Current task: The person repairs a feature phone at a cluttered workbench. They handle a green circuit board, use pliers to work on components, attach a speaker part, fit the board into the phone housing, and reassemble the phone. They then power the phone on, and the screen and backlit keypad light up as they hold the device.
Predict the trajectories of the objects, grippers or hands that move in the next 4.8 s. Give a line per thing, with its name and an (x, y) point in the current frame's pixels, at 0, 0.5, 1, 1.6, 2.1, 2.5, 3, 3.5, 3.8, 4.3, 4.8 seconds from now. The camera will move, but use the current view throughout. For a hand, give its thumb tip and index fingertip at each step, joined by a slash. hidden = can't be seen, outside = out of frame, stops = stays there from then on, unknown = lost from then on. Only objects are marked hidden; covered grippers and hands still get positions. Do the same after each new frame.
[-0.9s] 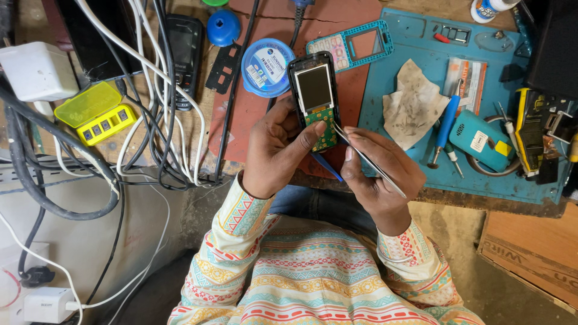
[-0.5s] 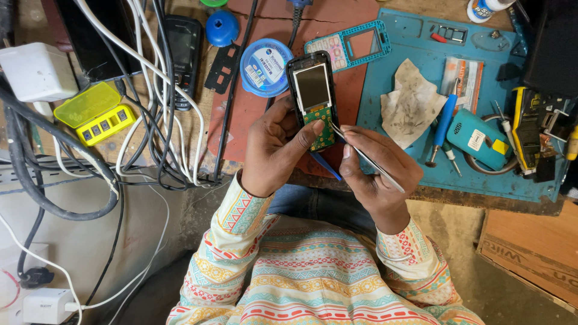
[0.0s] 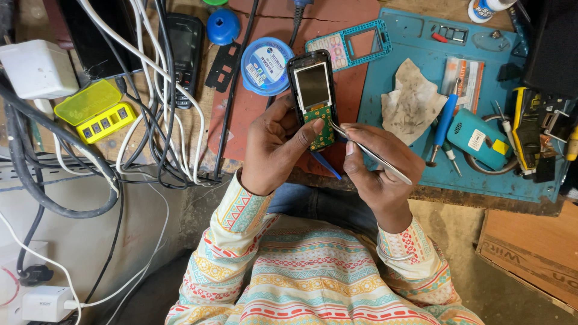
opened black feature phone: (314, 99) (313, 100) (313, 100) (313, 100) (314, 100) (314, 101) (312, 100) (305, 101) (300, 101) stops
metal tweezers: (371, 154) (373, 152) (373, 151) (373, 151) (374, 152) (373, 152) (396, 147) (389, 143) (385, 143) (372, 139) (355, 114)
left hand: (317, 127)/(316, 96) (318, 127)/(316, 96) (318, 127)/(317, 97) (318, 128)/(317, 98) (319, 128)/(317, 99) (318, 128)/(317, 100) (316, 128)/(314, 100) (308, 136)/(308, 97) (304, 130)/(306, 99) (296, 121)/(307, 99) (247, 105)/(301, 98)
right hand: (349, 146)/(352, 130) (350, 143)/(353, 126) (349, 143)/(352, 128) (349, 144)/(352, 127) (349, 145)/(352, 128) (350, 143)/(351, 128) (376, 138)/(387, 122) (370, 134)/(383, 117) (368, 133)/(379, 117) (367, 136)/(375, 119) (352, 126)/(359, 114)

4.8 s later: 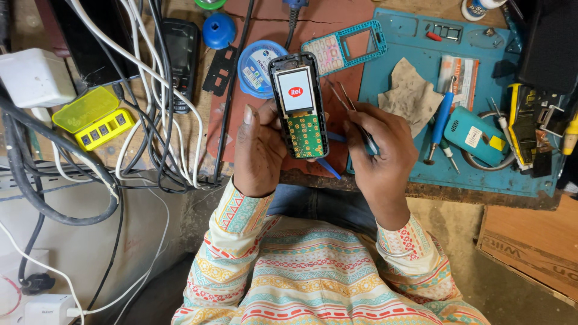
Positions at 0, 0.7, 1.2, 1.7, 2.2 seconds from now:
right hand: (350, 127)/(356, 114) (549, 33)/(558, 49) (527, 27)/(545, 34) outside outside

